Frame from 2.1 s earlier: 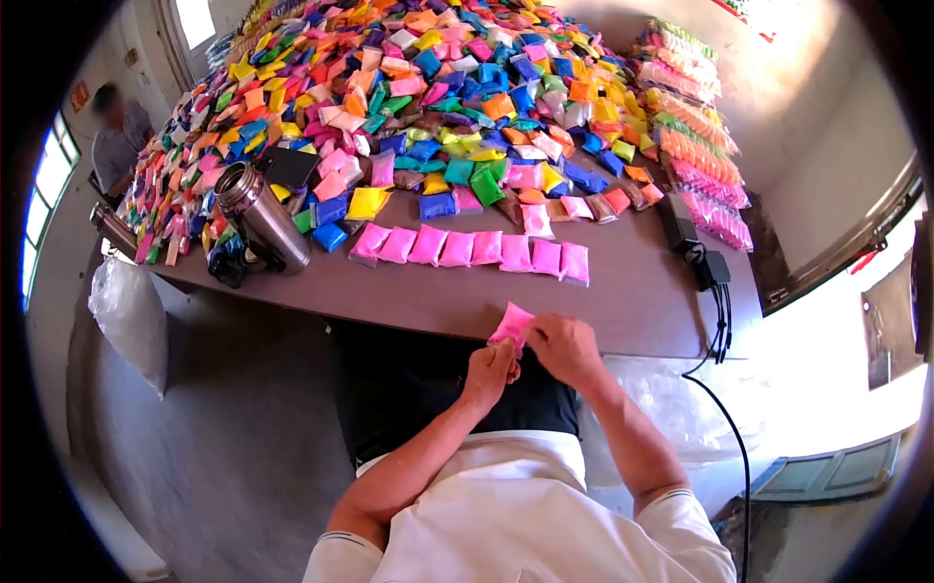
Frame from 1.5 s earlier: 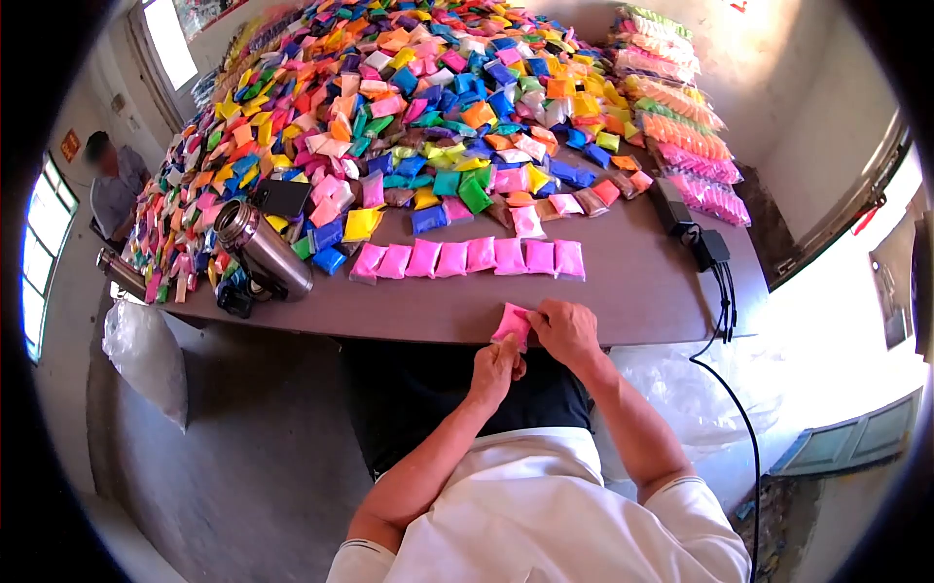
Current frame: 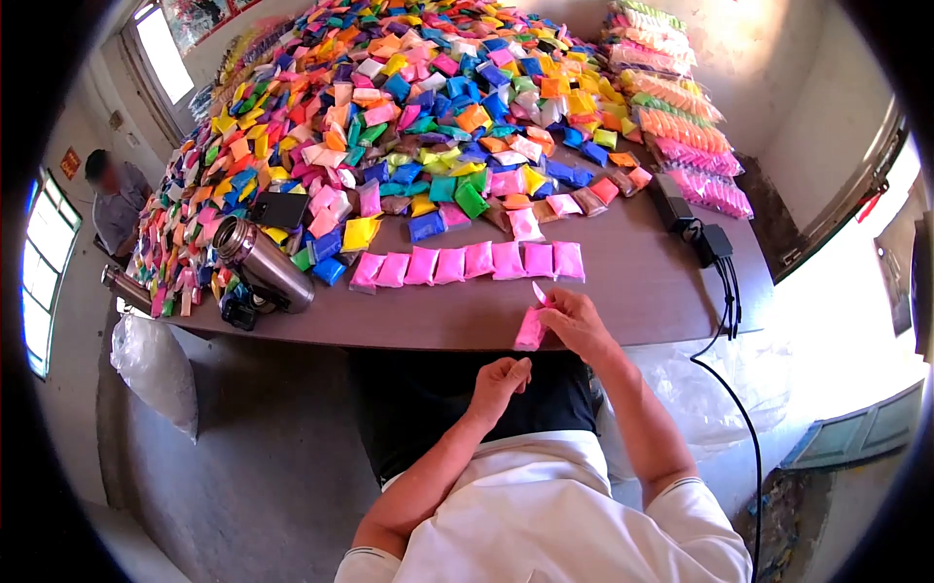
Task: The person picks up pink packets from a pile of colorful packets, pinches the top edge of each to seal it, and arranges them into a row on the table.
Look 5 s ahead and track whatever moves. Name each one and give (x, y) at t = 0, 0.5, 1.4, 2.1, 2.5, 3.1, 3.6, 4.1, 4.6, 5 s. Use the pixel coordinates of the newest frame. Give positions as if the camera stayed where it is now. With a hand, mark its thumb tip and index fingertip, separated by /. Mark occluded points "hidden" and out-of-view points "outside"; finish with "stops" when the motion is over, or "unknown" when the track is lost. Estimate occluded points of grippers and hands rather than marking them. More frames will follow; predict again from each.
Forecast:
small pink plastic knife: (541, 296) (537, 303) (537, 319) (532, 314) (530, 311) hidden hidden hidden (535, 318) (576, 290)
left hand: (525, 361)/(526, 382) (523, 348)/(530, 373) (523, 342)/(525, 372) (519, 343)/(524, 373) (519, 339)/(524, 370) (518, 342)/(523, 371) (517, 345)/(516, 375) (518, 337)/(523, 369) (517, 346)/(516, 376) (525, 351)/(525, 378)
right hand: (545, 311)/(541, 311) (543, 311)/(545, 311) (544, 324)/(552, 328) (532, 328)/(538, 327) (535, 310)/(541, 311) (538, 334)/(543, 334) (538, 326)/(544, 327) (532, 318)/(540, 320) (544, 324)/(557, 330) (529, 337)/(544, 340)

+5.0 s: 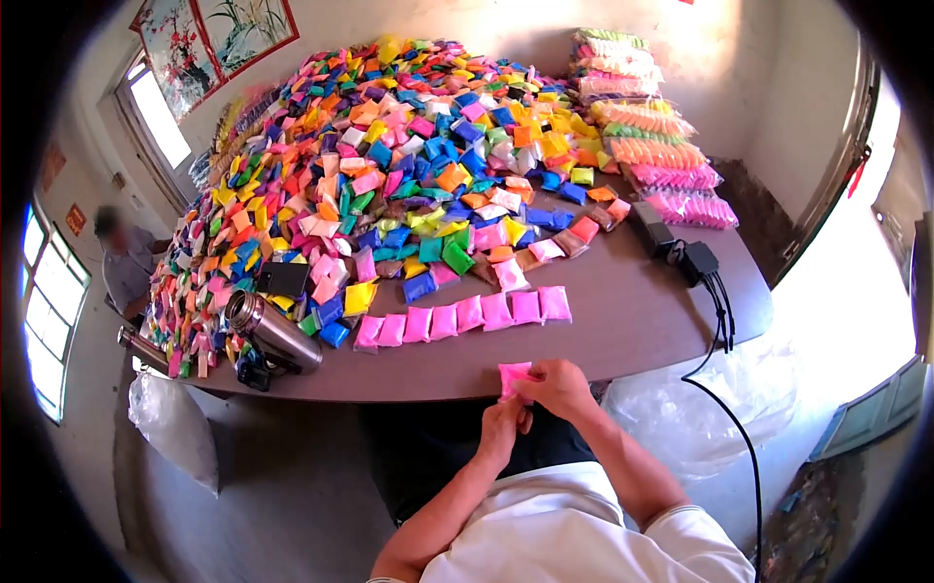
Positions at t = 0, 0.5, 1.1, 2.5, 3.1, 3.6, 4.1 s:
pink packet: (514, 380) (591, 305) (583, 302) stops
small pink plastic knife: (561, 331) (603, 292) (590, 281) (485, 298) (447, 310) (440, 311) (499, 272)
left hand: (518, 394)/(521, 419) (522, 398)/(520, 428) (491, 408)/(494, 428) (481, 418)/(482, 435) (483, 418)/(483, 435) (483, 418)/(482, 436) (492, 421)/(492, 436)
right hand: (521, 381)/(537, 381) (600, 307)/(604, 314) (587, 292)/(595, 289) (484, 303)/(493, 294) (444, 317)/(453, 303) (446, 316)/(454, 314) (498, 275)/(504, 274)

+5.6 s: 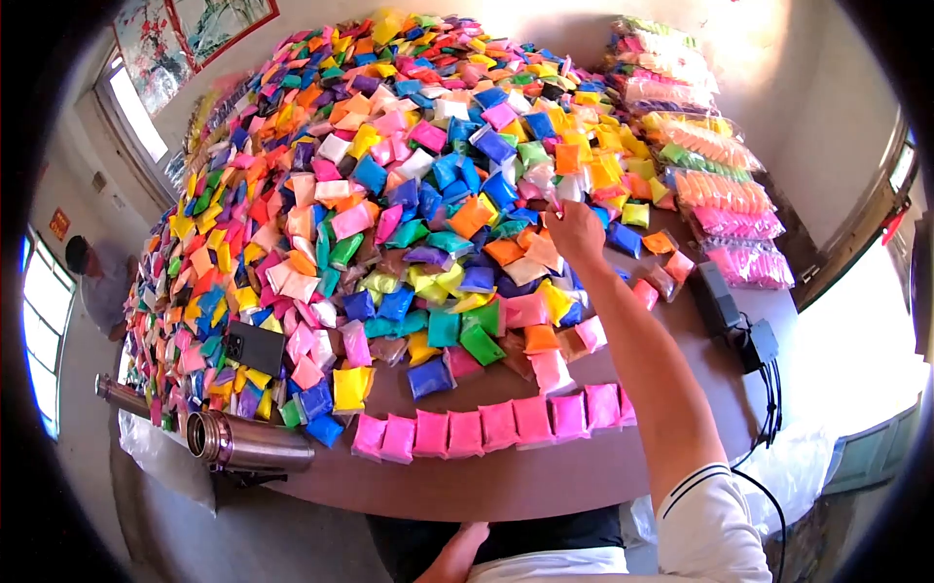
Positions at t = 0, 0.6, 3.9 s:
small pink plastic knife: (555, 204) (527, 188) (675, 311)
left hand: (491, 481)/(486, 485) (478, 480)/(477, 486) (502, 497)/(490, 483)
right hand: (550, 210)/(556, 214) (532, 190)/(542, 194) (646, 308)/(626, 310)

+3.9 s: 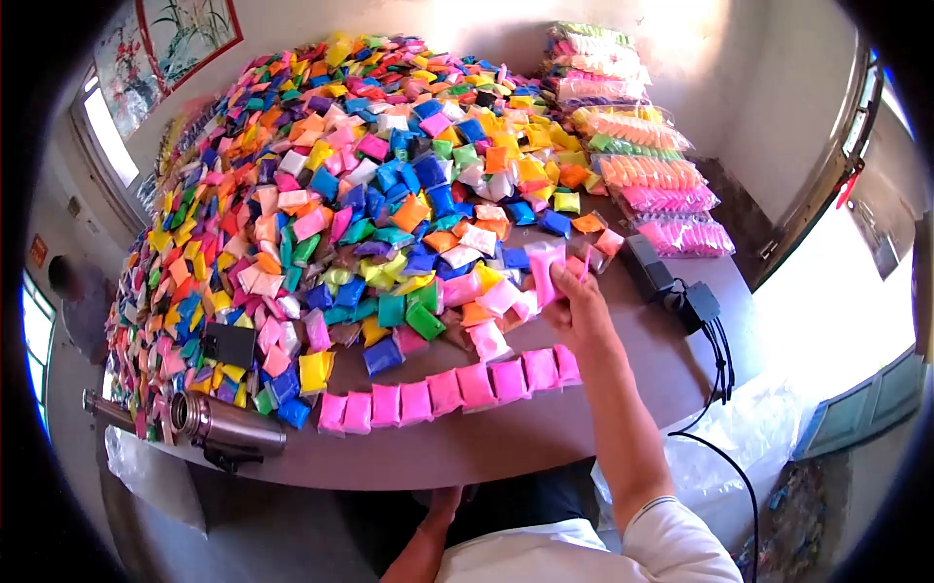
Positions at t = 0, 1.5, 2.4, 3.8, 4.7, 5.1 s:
pink packet: (546, 273) (525, 495) (534, 508) (512, 492) (514, 471) (516, 469)
small pink plastic knife: (584, 267) (547, 477) (550, 500) (544, 481) (557, 455) (535, 465)
left hand: (466, 474)/(454, 463) (532, 512)/(538, 510) (541, 526)/(540, 525) (512, 506)/(520, 510) (513, 481)/(519, 498) (516, 480)/(524, 494)
right hand: (555, 266)/(539, 271) (529, 499)/(521, 487) (531, 514)/(526, 515) (536, 483)/(526, 487) (567, 462)/(563, 458) (541, 467)/(546, 461)

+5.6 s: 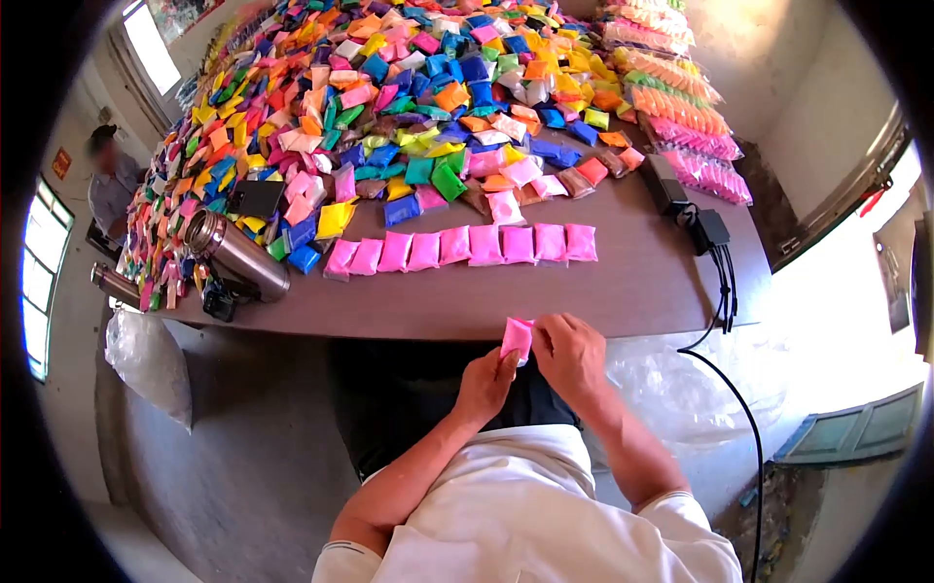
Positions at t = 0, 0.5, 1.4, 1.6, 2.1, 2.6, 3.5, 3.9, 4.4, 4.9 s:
small pink plastic knife: (530, 324) (536, 323) (535, 326) (541, 317) (555, 314) (539, 330) (589, 305) (591, 318) (624, 348) (582, 340)
left hand: (518, 354)/(514, 365) (524, 354)/(517, 362) (520, 355)/(515, 367) (523, 355)/(516, 363) (519, 357)/(517, 369) (519, 355)/(519, 374) (517, 354)/(521, 376) (497, 347)/(501, 376) (495, 349)/(498, 378) (491, 351)/(494, 380)
right hand: (544, 327)/(546, 326) (547, 328)/(551, 329) (548, 330)/(553, 333) (555, 324)/(559, 325) (564, 322)/(568, 322) (553, 331)/(558, 332) (595, 313)/(594, 321) (599, 322)/(598, 330) (627, 353)/(622, 363) (586, 352)/(591, 348)

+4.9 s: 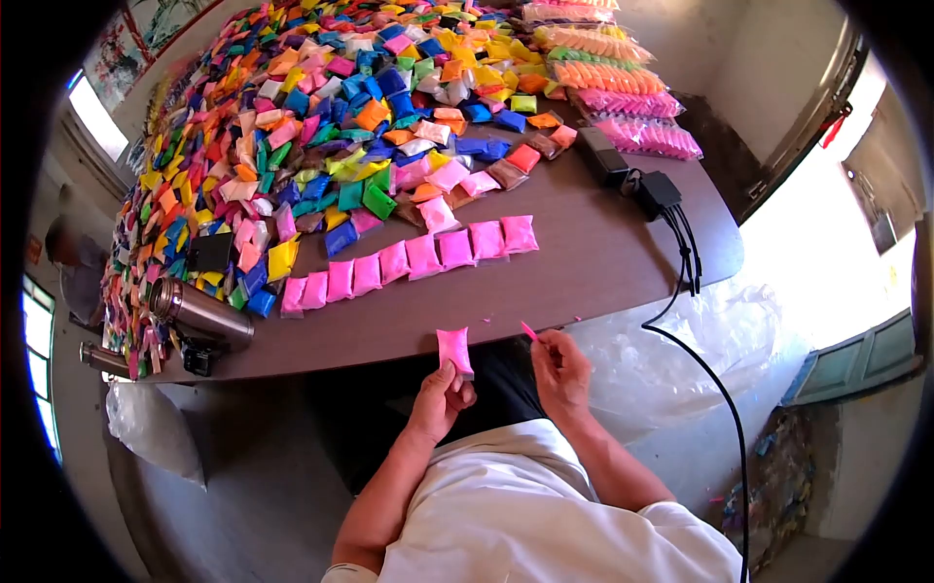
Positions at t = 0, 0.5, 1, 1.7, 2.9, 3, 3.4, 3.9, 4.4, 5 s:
small pink plastic knife: (531, 334) (478, 333) (492, 329) (508, 317) (488, 333) (513, 322) (609, 328) (628, 312) (530, 331) (511, 321)
right hand: (537, 346)/(543, 341) (490, 348)/(496, 345) (499, 341)/(506, 344) (514, 331)/(520, 335) (499, 346)/(507, 349) (523, 337)/(529, 342) (609, 342)/(610, 346) (627, 331)/(630, 336) (543, 344)/(548, 344) (520, 336)/(525, 338)

